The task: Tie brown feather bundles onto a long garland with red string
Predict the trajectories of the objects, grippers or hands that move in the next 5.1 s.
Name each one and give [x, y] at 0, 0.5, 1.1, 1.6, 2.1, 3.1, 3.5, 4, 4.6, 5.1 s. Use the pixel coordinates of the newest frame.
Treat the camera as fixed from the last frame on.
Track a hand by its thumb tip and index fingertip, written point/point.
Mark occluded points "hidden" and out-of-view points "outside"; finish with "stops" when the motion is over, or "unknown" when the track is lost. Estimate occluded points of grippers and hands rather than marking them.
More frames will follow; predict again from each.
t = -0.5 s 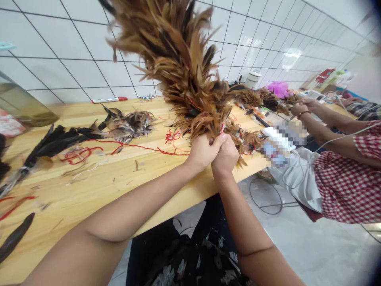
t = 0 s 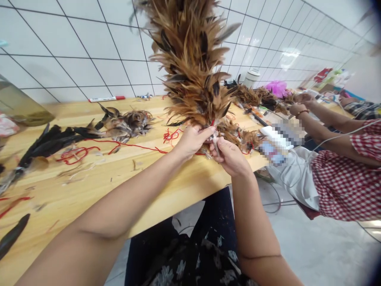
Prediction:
long brown feather garland: [192, 64] [206, 69] [207, 56] [227, 57] [243, 54] [184, 57] [193, 85] [215, 94] [200, 51] [217, 56]
left hand: [216, 128]/[213, 135] [220, 144]/[216, 149] [216, 127]/[210, 144] [216, 129]/[213, 144] [218, 132]/[215, 135] [218, 134]/[210, 145] [208, 131]/[200, 138] [216, 133]/[206, 138] [217, 132]/[212, 134] [213, 131]/[206, 141]
right hand: [216, 138]/[212, 147] [219, 146]/[216, 151] [217, 137]/[212, 142] [215, 137]/[213, 145] [224, 129]/[220, 142] [213, 137]/[210, 140] [200, 143]/[196, 140] [210, 140]/[204, 144] [211, 137]/[210, 144] [210, 138]/[205, 144]

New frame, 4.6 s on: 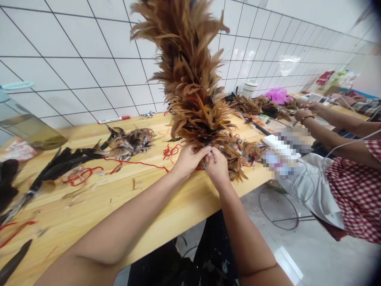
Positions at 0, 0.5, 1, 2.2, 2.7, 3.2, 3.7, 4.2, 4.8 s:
long brown feather garland: [190, 75] [205, 79] [217, 79] [200, 90] [204, 84] [242, 66] [240, 79] [214, 94] [199, 99]
red string: [162, 167] [157, 166] [157, 166] [158, 168] [161, 168] [204, 147] [211, 162] [202, 164] [202, 165]
left hand: [212, 148]/[208, 150] [207, 148]/[202, 158] [209, 154]/[206, 161] [208, 153]/[205, 162] [210, 152]/[206, 157] [196, 144]/[197, 145] [203, 165]/[203, 167] [203, 157]/[210, 161] [200, 156]/[202, 159]
right hand: [208, 152]/[207, 160] [205, 155]/[202, 160] [208, 159]/[207, 167] [203, 155]/[204, 160] [204, 154]/[207, 162] [223, 144]/[233, 150] [223, 149]/[231, 156] [210, 154]/[215, 160] [203, 159]/[207, 163]

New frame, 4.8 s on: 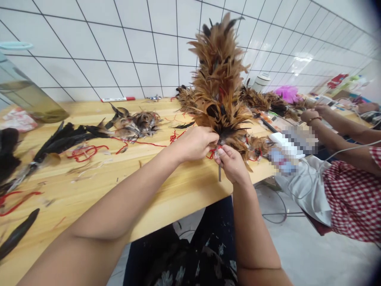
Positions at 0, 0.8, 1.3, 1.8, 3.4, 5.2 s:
long brown feather garland: [218, 83] [238, 87] [250, 79] [268, 68] [183, 74] [156, 74]
red string: [211, 153] [214, 150] [221, 147] [225, 146] [178, 149] hidden
left hand: [211, 144]/[212, 148] [214, 136]/[216, 128] [223, 153]/[225, 153] [224, 145]/[218, 147] [220, 136]/[221, 138] unknown
right hand: [215, 147]/[216, 153] [222, 146]/[224, 154] [224, 140]/[230, 149] unknown

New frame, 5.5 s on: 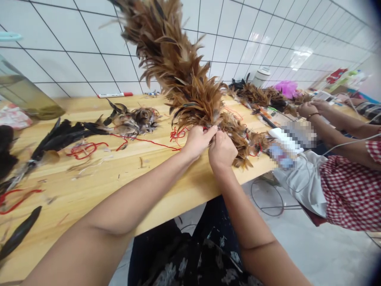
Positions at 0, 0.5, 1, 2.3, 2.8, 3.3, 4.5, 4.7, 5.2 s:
long brown feather garland: [176, 68] [209, 69] [218, 68] [211, 71] [243, 69] [256, 69] [265, 70] [272, 71] [275, 71]
red string: [173, 148] [164, 145] [176, 147] [165, 146] [181, 146] [182, 146] [221, 147] [226, 152] [211, 148]
left hand: [217, 127]/[212, 137] [223, 137]/[217, 147] [224, 132]/[218, 137] [226, 136]/[216, 143] [218, 137]/[220, 141] [220, 138]/[222, 143] [215, 131]/[217, 129] [226, 143]/[229, 142] [209, 128]/[213, 129]
right hand: [216, 136]/[213, 138] [222, 142]/[217, 147] unknown

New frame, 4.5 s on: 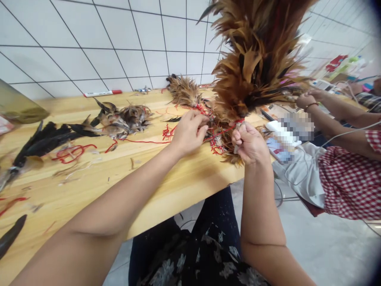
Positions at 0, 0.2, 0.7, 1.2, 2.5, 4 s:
long brown feather garland: [256, 56] [265, 57] [268, 56] [253, 57] [205, 80] [240, 59]
red string: [214, 143] [219, 149] [205, 145] [211, 150] [202, 149] [219, 142]
left hand: [207, 127]/[210, 125] [218, 139]/[222, 138] [201, 124]/[206, 125] [208, 134]/[209, 132] [210, 136]/[207, 138] [215, 139]/[215, 144]
right hand: [237, 120]/[242, 132] [244, 122]/[248, 132] [244, 129]/[250, 141] [232, 136]/[237, 145] [213, 142]/[216, 148] [225, 133]/[225, 140]

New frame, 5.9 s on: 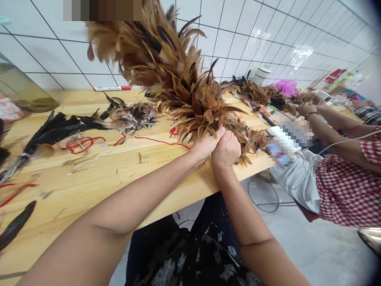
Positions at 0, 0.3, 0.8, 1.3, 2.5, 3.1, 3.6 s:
long brown feather garland: [170, 70] [165, 72] [193, 65] [197, 69] [206, 67] [199, 66] [213, 67]
red string: hidden [182, 145] [201, 154] [204, 151] [222, 136] [222, 132] [223, 131]
right hand: [222, 132]/[220, 138] [222, 132]/[221, 137] [214, 136]/[213, 141] [233, 131]/[229, 146] [225, 131]/[222, 139] [220, 136]/[219, 139] [223, 135]/[216, 139]

